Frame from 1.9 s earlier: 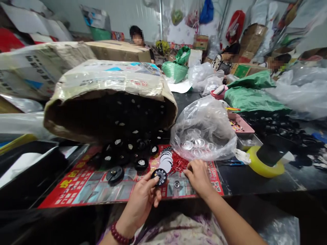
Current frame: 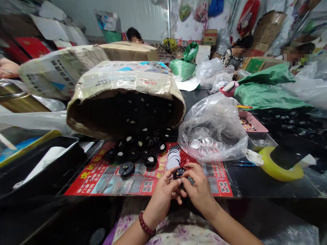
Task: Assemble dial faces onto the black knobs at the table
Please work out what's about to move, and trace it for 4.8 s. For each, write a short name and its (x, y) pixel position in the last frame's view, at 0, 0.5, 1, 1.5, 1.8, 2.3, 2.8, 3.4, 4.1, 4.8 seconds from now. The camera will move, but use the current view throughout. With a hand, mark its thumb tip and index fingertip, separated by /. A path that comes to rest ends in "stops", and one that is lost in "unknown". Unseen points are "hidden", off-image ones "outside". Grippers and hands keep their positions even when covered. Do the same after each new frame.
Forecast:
black round knob: (179, 174) (181, 177) (181, 179) (181, 178) (180, 180) (183, 182) (172, 179) (178, 179) (160, 207) hidden
printed dial face: (179, 173) (181, 176) (181, 178) (182, 176) (181, 179) (183, 182) (173, 179) (178, 178) hidden hidden
printed dial face: hidden hidden hidden hidden hidden hidden hidden hidden (170, 166) (169, 160)
clear plastic cover: hidden hidden hidden hidden hidden hidden (222, 145) (194, 174) (160, 206) hidden
left hand: (183, 178)/(180, 167) (183, 179)/(182, 171) (182, 179)/(183, 173) (183, 177)/(183, 174) (172, 168)/(182, 172) (179, 175)/(183, 174) (177, 173)/(175, 173) (173, 171)/(179, 173) (165, 208)/(162, 198) (150, 162)/(151, 154)
right hand: (185, 178)/(181, 180) (182, 180)/(186, 169) (182, 182)/(188, 175) (182, 180)/(187, 174) (194, 174)/(191, 176) (188, 172)/(185, 177) (222, 146)/(221, 146) (192, 173)/(189, 173) (183, 191)/(179, 182) (173, 155)/(170, 159)

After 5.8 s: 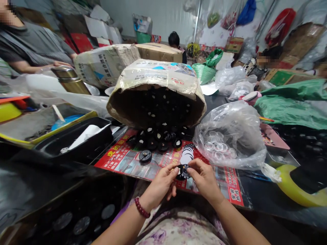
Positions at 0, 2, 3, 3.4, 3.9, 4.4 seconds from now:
black round knob: (182, 172) (191, 174) (208, 165) (195, 160) (184, 165) (183, 167)
printed dial face: (184, 171) (198, 173) (217, 164) (202, 159) (185, 165) (183, 165)
left hand: (181, 167)/(183, 166) (194, 172)/(189, 169) (212, 162)/(211, 162) (197, 158)/(198, 159) (184, 163)/(188, 167) (185, 170)/(185, 162)
right hand: (189, 168)/(188, 168) (204, 184)/(200, 180) (210, 165)/(208, 168) (216, 157)/(213, 157) (195, 176)/(194, 176) (188, 170)/(183, 172)

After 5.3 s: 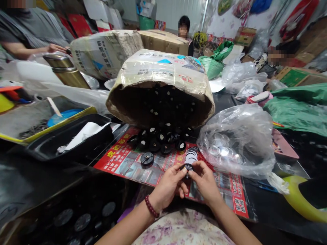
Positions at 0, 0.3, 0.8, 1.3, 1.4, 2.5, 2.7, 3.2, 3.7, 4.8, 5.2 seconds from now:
black round knob: (187, 169) (188, 169) (187, 171) (190, 171) (195, 172) hidden hidden hidden hidden hidden hidden
black round knob: (147, 160) (147, 160) (147, 160) (147, 160) (147, 160) (147, 160) (149, 158) (168, 161) (185, 172) (180, 159) (179, 166)
printed dial face: (188, 167) (187, 168) (187, 170) (191, 171) (196, 171) hidden hidden hidden hidden hidden hidden
printed dial face: hidden hidden hidden hidden hidden (189, 166) (189, 163) (190, 169) (192, 175) (183, 188) (187, 177)
clear plastic cover: hidden hidden (225, 153) (211, 187) (203, 179) hidden hidden hidden hidden hidden hidden
left hand: (188, 168)/(189, 167) (190, 169)/(190, 165) (194, 170)/(189, 167) (185, 161)/(190, 163) (195, 172)/(194, 165) (136, 165)/(131, 164) (153, 162)/(149, 153) (173, 166)/(168, 155) (182, 165)/(185, 169) (180, 158)/(180, 156) (180, 165)/(180, 164)
right hand: (190, 170)/(192, 167) (191, 171)/(188, 176) (226, 152)/(222, 150) (213, 185)/(210, 183) (207, 179)/(202, 178) (195, 170)/(190, 165) (193, 162)/(190, 163) (192, 182)/(190, 190) (195, 170)/(196, 164) (185, 186)/(184, 180) (192, 176)/(193, 174)

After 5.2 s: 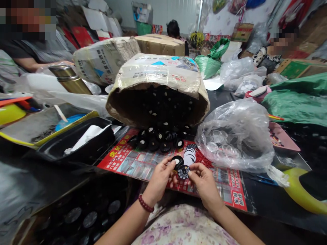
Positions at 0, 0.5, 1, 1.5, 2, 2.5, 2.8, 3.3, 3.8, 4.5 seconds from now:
black round knob: (177, 163) (188, 173) (187, 176) (190, 179) (189, 177) (186, 172) (186, 171) (191, 172) (188, 171) (188, 173)
printed dial face: (183, 172) (189, 173) (189, 176) (191, 179) (189, 177) (187, 171) (186, 171) (192, 172) (188, 169) (188, 171)
left hand: (177, 161)/(177, 161) (185, 169)/(185, 168) (189, 175)/(185, 174) (190, 177)/(188, 177) (193, 180)/(189, 173) (186, 170)/(186, 165) (188, 170)/(186, 166) (195, 174)/(192, 164) (192, 173)/(191, 163) (190, 173)/(190, 166)
right hand: (188, 171)/(189, 169) (194, 167)/(191, 167) (194, 171)/(190, 171) (192, 176)/(189, 173) (190, 175)/(189, 170) (220, 172)/(217, 173) (213, 168)/(211, 171) (195, 167)/(194, 168) (193, 173)/(189, 174) (190, 173)/(194, 166)

